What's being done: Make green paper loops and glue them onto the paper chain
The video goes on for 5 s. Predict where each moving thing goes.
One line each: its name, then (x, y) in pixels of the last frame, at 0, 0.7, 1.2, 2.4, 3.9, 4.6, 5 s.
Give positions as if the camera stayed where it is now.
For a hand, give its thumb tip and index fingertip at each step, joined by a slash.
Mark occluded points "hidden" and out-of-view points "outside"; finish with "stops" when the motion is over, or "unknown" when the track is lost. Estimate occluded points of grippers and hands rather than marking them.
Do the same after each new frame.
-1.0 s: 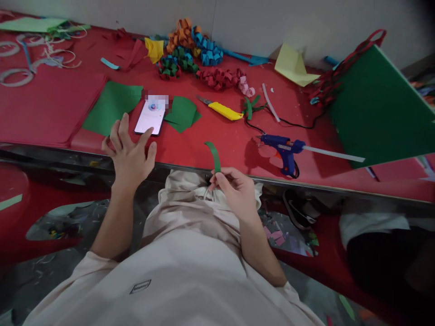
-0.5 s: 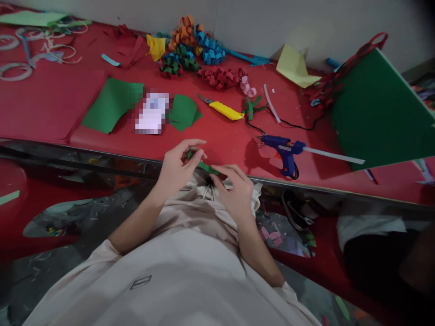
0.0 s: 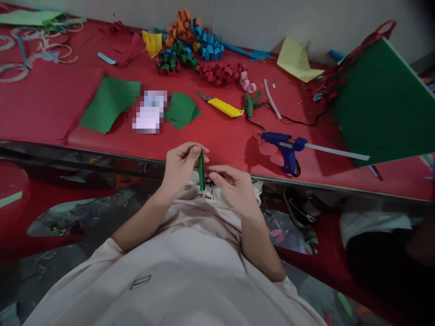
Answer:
narrow folded green paper strip: (202, 170) (214, 160) (229, 146) (227, 151) (227, 152) (226, 149) (224, 152)
blue hot glue gun: (285, 148) (285, 148) (285, 148) (280, 150) (263, 144) (278, 144) (290, 144)
left hand: (202, 144)/(207, 152) (217, 149)/(220, 137) (225, 156)/(230, 146) (218, 172)/(225, 164) (216, 173)/(224, 166) (214, 171)/(222, 162) (210, 168)/(218, 162)
right hand: (209, 175)/(205, 169) (217, 163)/(215, 161) (230, 152)/(230, 142) (268, 156)/(266, 153) (257, 151)/(259, 150) unknown

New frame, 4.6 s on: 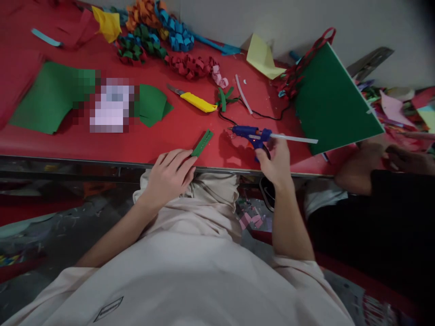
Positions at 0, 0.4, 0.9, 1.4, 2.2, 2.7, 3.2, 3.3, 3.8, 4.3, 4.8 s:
narrow folded green paper strip: (201, 146) (199, 149) (198, 152) (200, 156) (205, 151) (204, 151) (200, 152) (199, 156) (203, 175) (208, 169) (209, 170)
left hand: (191, 170)/(198, 160) (185, 166)/(194, 160) (184, 169)/(196, 158) (193, 172)/(200, 155) (198, 169)/(205, 148) (191, 175)/(202, 157) (184, 170)/(190, 154) (186, 170)/(191, 158) (208, 196)/(210, 196) (198, 185)/(208, 190) (197, 186)/(205, 188)

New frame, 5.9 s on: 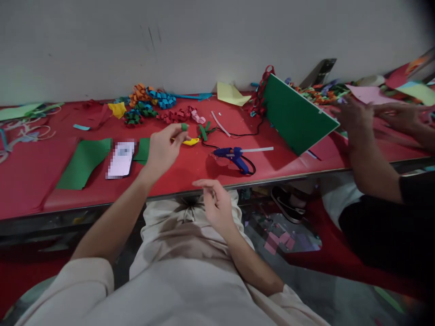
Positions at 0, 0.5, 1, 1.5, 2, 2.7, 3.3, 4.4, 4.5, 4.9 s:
narrow folded green paper strip: (184, 128) (207, 125) (212, 133) stops
small green paper sheet: (143, 150) (143, 150) (143, 150) (153, 150) (154, 198) (167, 200) (169, 199) (172, 188) stops
left hand: (189, 135)/(190, 133) (211, 125)/(206, 112) (157, 161)/(150, 150) (150, 154)/(156, 151) (164, 183)/(162, 174) (175, 189)/(176, 186) (177, 191)/(177, 190) (176, 190)/(169, 174) (176, 187)/(165, 171) (175, 183)/(170, 183)
right hand: (206, 188)/(198, 185) (203, 204)/(193, 206) (187, 212)/(176, 218) (188, 216)/(177, 223) (187, 190)/(187, 174) (188, 189)/(182, 187) (183, 190)/(182, 190) (189, 185)/(184, 182) (188, 186)/(183, 179) (186, 188)/(185, 176)

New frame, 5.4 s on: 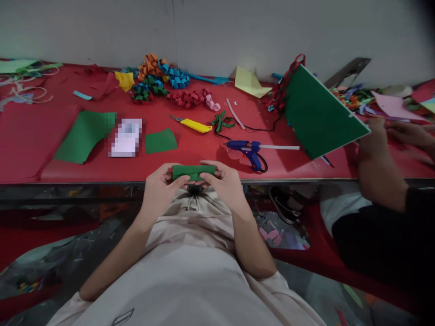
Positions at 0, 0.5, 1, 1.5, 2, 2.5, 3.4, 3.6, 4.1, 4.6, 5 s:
small green paper sheet: (193, 172) (192, 176) (191, 176) (190, 176) (189, 180) (188, 177) (189, 179) (192, 179) (189, 184) stops
left hand: (190, 173)/(182, 170) (186, 172)/(183, 172) (187, 175)/(185, 171) (182, 172)/(185, 173) (187, 178)/(185, 177) (177, 172)/(185, 170) (181, 177)/(180, 172) (185, 182)/(183, 175) (181, 178)/(185, 176) (185, 175)/(184, 174) (188, 176)/(187, 177)
right hand: (199, 174)/(198, 162) (197, 174)/(195, 171) (197, 177)/(194, 169) (200, 175)/(197, 173) (197, 178)/(192, 176) (200, 178)/(194, 172) (197, 185)/(195, 173) (200, 179)/(197, 176) (199, 180)/(191, 177) (198, 178)/(194, 171) (195, 179)/(191, 177)

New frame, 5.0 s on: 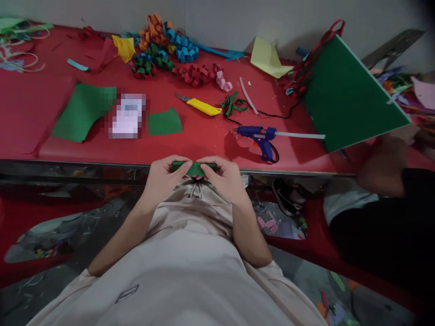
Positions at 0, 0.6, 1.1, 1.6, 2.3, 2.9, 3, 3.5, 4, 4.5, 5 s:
left hand: (193, 162)/(191, 163) (182, 159)/(190, 157) (193, 173)/(196, 169) (193, 168)/(190, 160) (195, 172)/(193, 161) (194, 171)/(193, 163) (193, 170)/(194, 164) (197, 173)/(194, 158) (195, 170)/(193, 162) (193, 168)/(190, 161) (195, 165)/(192, 161)

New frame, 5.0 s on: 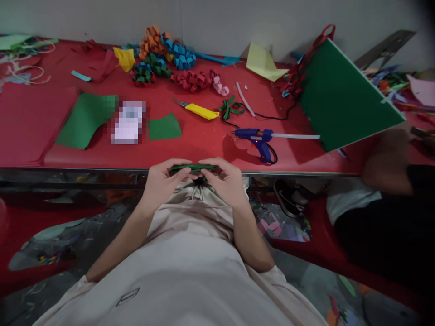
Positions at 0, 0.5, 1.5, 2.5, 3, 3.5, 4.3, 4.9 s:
left hand: (194, 168)/(192, 164) (191, 164)/(189, 162) (195, 170)/(193, 168) (193, 169)/(194, 172) (184, 165)/(185, 168) (181, 165)/(180, 163) (184, 170)/(186, 168) (190, 173)/(189, 170)
right hand: (202, 170)/(199, 164) (203, 168)/(200, 165) (201, 170)/(194, 168) (201, 170)/(195, 173) (199, 172)/(195, 175) (201, 174)/(196, 174) (207, 170)/(197, 169) (200, 172)/(198, 175)

